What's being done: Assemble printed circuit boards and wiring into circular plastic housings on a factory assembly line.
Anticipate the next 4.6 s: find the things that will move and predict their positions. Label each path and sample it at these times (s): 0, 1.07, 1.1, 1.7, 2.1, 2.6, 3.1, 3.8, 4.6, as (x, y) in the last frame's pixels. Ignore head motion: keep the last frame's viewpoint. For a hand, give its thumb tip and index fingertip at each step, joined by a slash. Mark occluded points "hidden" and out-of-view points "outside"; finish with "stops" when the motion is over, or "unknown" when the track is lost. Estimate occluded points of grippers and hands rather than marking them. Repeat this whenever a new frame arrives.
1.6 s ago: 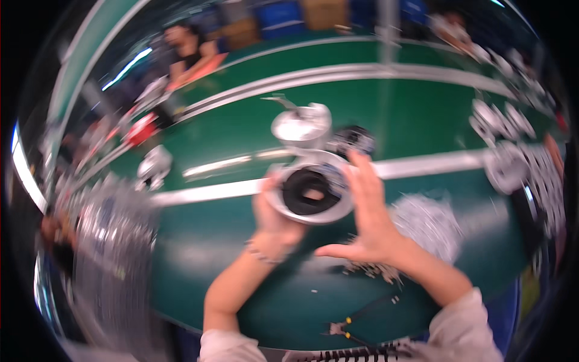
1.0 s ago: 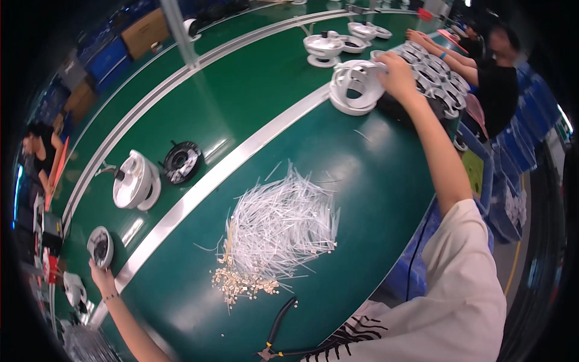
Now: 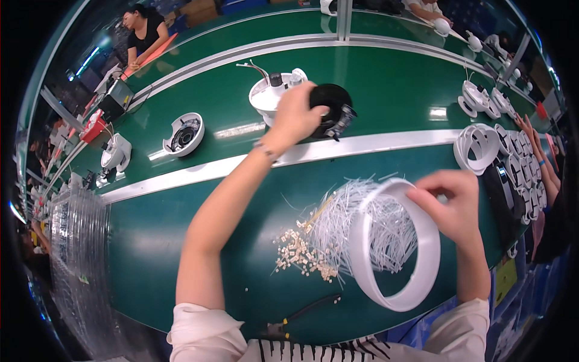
black disc with circuit board: (330, 110) (224, 162) (225, 163) (218, 175) (206, 189) (192, 201) (181, 205) (188, 132) (244, 89)
white plastic ring: (395, 244) (226, 243) (227, 243) (197, 181) (174, 198) (169, 213) (160, 214) (185, 136) (243, 89)
cutting pliers with black and yellow handles: (289, 328) (289, 328) (289, 328) (289, 328) (289, 328) (289, 328) (289, 328) (289, 328) (415, 34)
left hand: (324, 109)/(316, 92) (192, 169)/(195, 154) (192, 169)/(194, 155) (187, 185)/(185, 165) (145, 177)/(189, 166) (142, 187)/(169, 173) (139, 200)/(167, 180) (164, 130)/(179, 126) (376, 76)/(374, 64)
right hand: (407, 192)/(413, 189) (240, 279)/(218, 214) (240, 278)/(219, 212) (191, 221)/(222, 129) (184, 243)/(192, 143) (183, 256)/(161, 168) (185, 252)/(156, 168) outside/(263, 323) (449, 37)/(426, 15)

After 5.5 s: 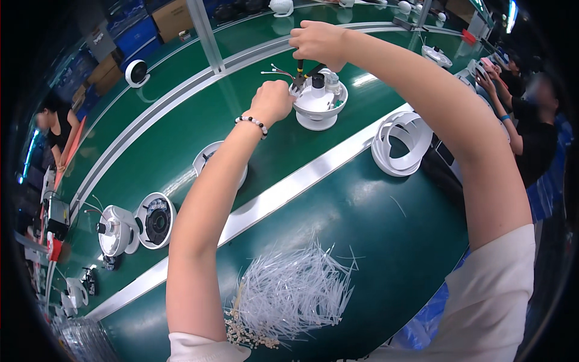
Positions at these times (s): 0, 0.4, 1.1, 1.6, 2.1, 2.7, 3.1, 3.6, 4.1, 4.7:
cutting pliers with black and yellow handles: (303, 76) (316, 74) (326, 249) (169, 162) (151, 159) (166, 153) (230, 107) outside outside (255, 354)
black disc with circuit board: (111, 262) (111, 262) (111, 262) (111, 262) (111, 262) (111, 262) (111, 262) (171, 195) (158, 241) (189, 228)
left hand: (290, 97)/(282, 104) (303, 91)/(296, 93) (135, 225)/(138, 218) (132, 206)/(126, 197) (131, 182)/(134, 180) (141, 170)/(142, 168) (168, 238)/(168, 228) (151, 208)/(144, 199) (142, 273)/(135, 262) (154, 269)/(142, 256)
right hand: (330, 62)/(312, 57) (337, 66)/(323, 58) (384, 241)/(343, 205) (210, 152)/(162, 132) (167, 150)/(145, 142) (181, 147)/(167, 139) (247, 144)/(227, 99) outside outside/(241, 356) (437, 103)/(436, 93)

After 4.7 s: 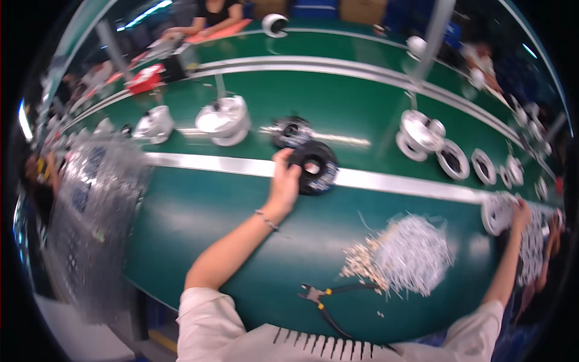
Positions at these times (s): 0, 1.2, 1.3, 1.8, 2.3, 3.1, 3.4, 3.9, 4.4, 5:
black disc with circuit board: (312, 167) (312, 170) (316, 171) (389, 231) (379, 239) (378, 243) (436, 233) (464, 171) (479, 175) (479, 175)
white plastic ring: (502, 210) (321, 299) (322, 299) (392, 234) (369, 243) (373, 244) (431, 233) (464, 172) (478, 175) (478, 175)
black disc with circuit board: (292, 132) (292, 132) (292, 132) (292, 132) (292, 132) (292, 132) (292, 132) (292, 132) (292, 132) (418, 169)
white plastic ring: hidden hidden hidden hidden hidden hidden hidden (498, 211) (494, 210) (467, 275)
left hand: (298, 168)/(293, 151) (303, 175)/(298, 150) (307, 174)/(302, 151) (357, 253)/(367, 210) (346, 207)/(371, 210) (358, 231)/(378, 219) (416, 222)/(424, 196) (432, 140)/(431, 145) (422, 132)/(422, 121) (431, 165)/(429, 159)
right hand: (518, 205)/(520, 199) (309, 330)/(313, 274) (315, 328)/(318, 273) (374, 253)/(415, 212) (339, 279)/(398, 217) (340, 274)/(392, 217) (389, 255)/(449, 214) (497, 215)/(510, 204) (506, 203)/(507, 203) (483, 271)/(484, 271)

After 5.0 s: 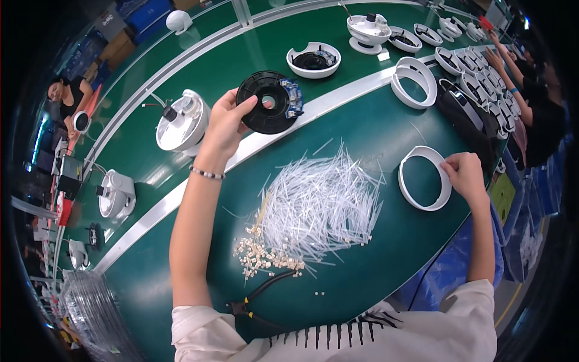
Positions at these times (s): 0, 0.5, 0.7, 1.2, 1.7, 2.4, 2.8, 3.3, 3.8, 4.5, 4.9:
black disc with circuit board: (269, 102) (290, 118) (316, 143) (302, 164) (299, 166) (299, 179) (304, 169) (326, 57) (327, 53) hidden hidden
white plastic ring: (425, 178) (427, 158) (357, 150) (302, 181) (315, 183) (294, 191) (302, 178) (326, 59) (327, 55) hidden hidden
white camera base with lens and wires: (183, 123) (183, 123) (183, 123) (183, 123) (183, 123) (183, 123) (183, 123) (183, 123) (251, 66) (126, 256) (131, 292)
left hand: (255, 97)/(255, 91) (262, 129)/(261, 111) (294, 157)/(291, 126) (254, 140)/(300, 134) (252, 142)/(302, 135) (240, 155)/(308, 142) (283, 176)/(284, 120) (300, 45)/(309, 50) (261, 64)/(265, 63) (164, 206)/(167, 173) (157, 268)/(148, 233)
right hand: (444, 165)/(447, 163) (416, 190)/(443, 129) (342, 201)/(390, 103) (293, 230)/(337, 133) (311, 246)/(354, 119) (289, 237)/(331, 130) (277, 214)/(360, 132) (292, 216)/(335, 160) (269, 317)/(278, 319) (276, 349)/(228, 322) (292, 342)/(249, 312)

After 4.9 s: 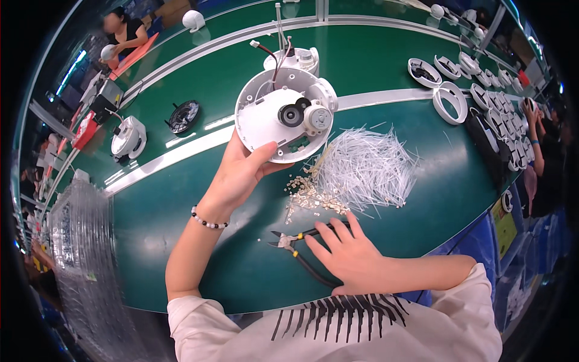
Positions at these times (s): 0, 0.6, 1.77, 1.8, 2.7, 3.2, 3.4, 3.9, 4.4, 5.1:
cutting pliers with black and yellow handles: (300, 244) (349, 143) (408, 108) (414, 109) (423, 106) (410, 112) (412, 112) (419, 111) (410, 112) (424, 122)
white camera base with lens and wires: (284, 115) (256, 127) (265, 59) (272, 57) (409, 47) stops
white camera base with lens and wires: (294, 62) (294, 62) (294, 62) (294, 62) (378, 78) (383, 94) (382, 97) (390, 88) (378, 52) (415, 54)
black disc with circuit board: (184, 117) (184, 117) (184, 117) (184, 117) (184, 117) (184, 117) (184, 117) (184, 117) (184, 117) (313, 72)
left hand: (273, 139)/(270, 116) (256, 153)/(246, 124) (267, 75)/(267, 71) (268, 68)/(270, 69) (358, 101)/(357, 77) (362, 112)/(359, 86) (361, 114)/(358, 87) (376, 106)/(376, 87) (381, 53)/(382, 55) (305, 74)/(296, 61)
right hand: (338, 288)/(314, 237) (381, 164)/(370, 118) (403, 135)/(417, 106) (406, 135)/(423, 108) (425, 131)/(443, 108) (415, 140)/(432, 112) (418, 141)/(435, 114) (422, 138)/(436, 118) (419, 134)/(437, 109) (421, 144)/(434, 113)

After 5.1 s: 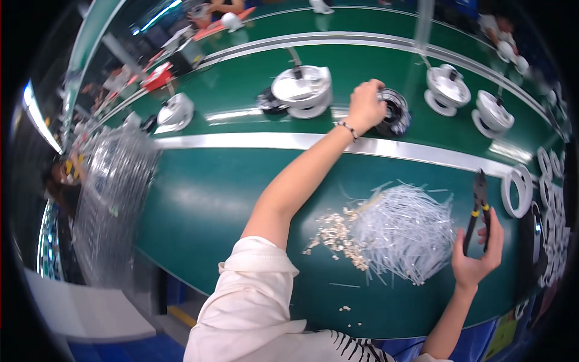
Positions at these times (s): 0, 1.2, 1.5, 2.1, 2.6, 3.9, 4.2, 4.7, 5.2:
cutting pliers with black and yellow handles: (480, 211) (481, 243) (467, 193) (443, 162) (468, 199) (347, 284) stops
white camera base with lens and wires: (302, 90) (355, 88) (390, 124) (395, 168) (424, 103) (473, 113) stops
black disc with circuit board: (391, 112) (243, 169) stops
black disc with circuit board: (271, 101) (271, 101) (271, 101) (271, 101) (271, 101) (322, 129) (341, 132) (374, 160) (369, 172)
white plastic ring: (518, 190) (518, 190) (518, 190) (518, 190) (518, 190) (518, 190) (520, 189) (477, 273) (478, 264)
left hand: (385, 104)/(380, 88) (346, 88)/(352, 88) (367, 140)/(375, 122) (370, 178)/(380, 141) (411, 119)/(412, 100) (291, 121)/(298, 113) (306, 125)/(311, 119) (351, 163)/(361, 137) (358, 178)/(368, 147)
right hand: (467, 232)/(493, 208) (452, 269)/(485, 241) (458, 233)/(487, 197) (453, 203)/(468, 165) (458, 226)/(484, 198) (429, 248)/(445, 236) (505, 186)/(507, 190) (459, 272)/(461, 281) (459, 280)/(505, 242)

